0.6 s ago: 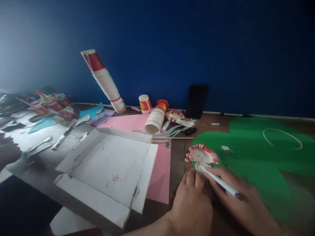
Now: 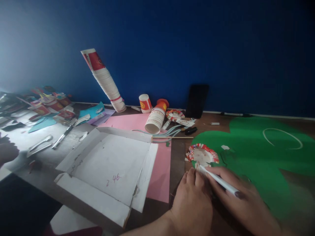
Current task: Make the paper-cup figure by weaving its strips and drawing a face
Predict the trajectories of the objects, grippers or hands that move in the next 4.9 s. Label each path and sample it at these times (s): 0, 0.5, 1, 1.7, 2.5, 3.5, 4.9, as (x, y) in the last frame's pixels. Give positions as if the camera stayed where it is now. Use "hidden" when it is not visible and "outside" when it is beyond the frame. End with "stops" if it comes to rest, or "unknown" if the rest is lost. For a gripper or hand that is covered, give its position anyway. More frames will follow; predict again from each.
white marker pen: (221, 181) (221, 181) (221, 182) (223, 183) (224, 183) (225, 183) (227, 183)

